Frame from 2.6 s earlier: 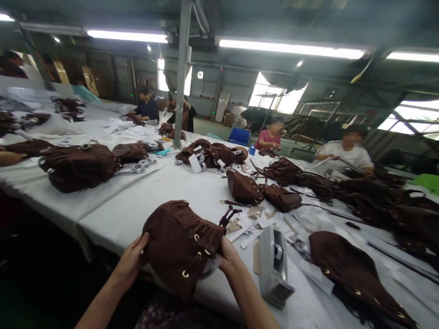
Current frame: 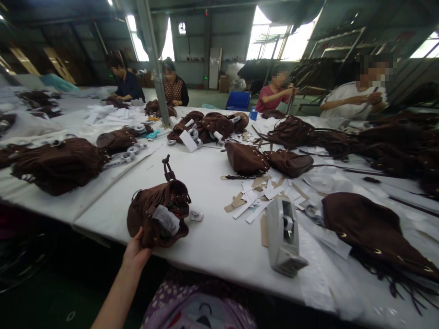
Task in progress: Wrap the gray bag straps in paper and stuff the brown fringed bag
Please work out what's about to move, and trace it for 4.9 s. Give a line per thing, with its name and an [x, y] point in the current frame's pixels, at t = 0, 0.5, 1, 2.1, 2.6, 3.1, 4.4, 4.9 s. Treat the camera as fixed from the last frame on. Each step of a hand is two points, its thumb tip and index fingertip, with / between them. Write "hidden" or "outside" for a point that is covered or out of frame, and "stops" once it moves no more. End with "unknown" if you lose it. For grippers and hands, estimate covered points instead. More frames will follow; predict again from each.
brown fringed drawstring bag: [158, 214] [162, 218] [174, 227] [193, 228] [191, 200] [193, 226] [196, 225] [201, 216]
left hand: [144, 227]/[148, 217] [151, 230]/[157, 223] [142, 242]/[151, 231] [142, 233]/[141, 231] [171, 178]/[174, 178] [181, 210]/[193, 219] [192, 206]/[197, 196] [179, 216]/[185, 215]

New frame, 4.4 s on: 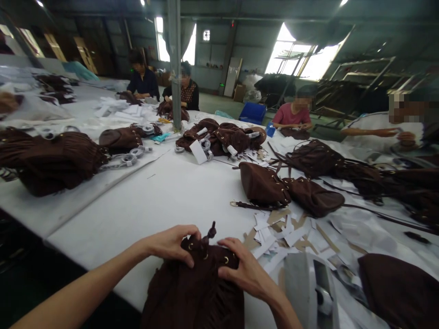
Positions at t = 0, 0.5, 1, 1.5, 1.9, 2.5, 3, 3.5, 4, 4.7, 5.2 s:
brown fringed drawstring bag: [195, 292] [204, 289] [194, 284] [199, 296] [203, 275] [190, 258] [192, 262] [196, 261] [199, 270] [202, 259] [203, 252]
left hand: [192, 260]/[201, 241] [172, 285]/[181, 282] [164, 267]/[184, 230] [180, 314]/[178, 285] [189, 278]/[180, 258] [188, 224]/[189, 228] [200, 232]/[195, 237] [194, 245]/[203, 254] [193, 267]/[194, 271] [189, 253]/[188, 250] [183, 257]/[183, 248]
right hand: [224, 263]/[223, 241] [243, 291]/[246, 302] unknown

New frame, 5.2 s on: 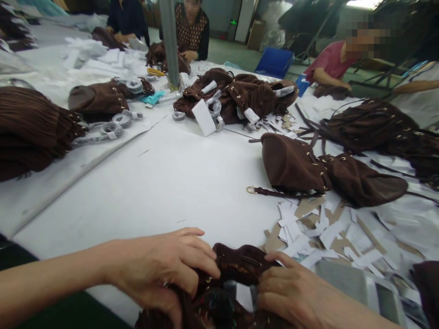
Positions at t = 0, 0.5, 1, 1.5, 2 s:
brown fringed drawstring bag: [216, 300] [208, 313] outside outside [207, 279]
left hand: [183, 321]/[182, 303] [174, 299]/[177, 304] outside/[181, 319] outside [200, 271]/[206, 255]
right hand: [282, 321]/[273, 328] [271, 273]/[257, 275] [192, 283]/[197, 290] [208, 275]/[210, 279] [202, 279]/[211, 276]

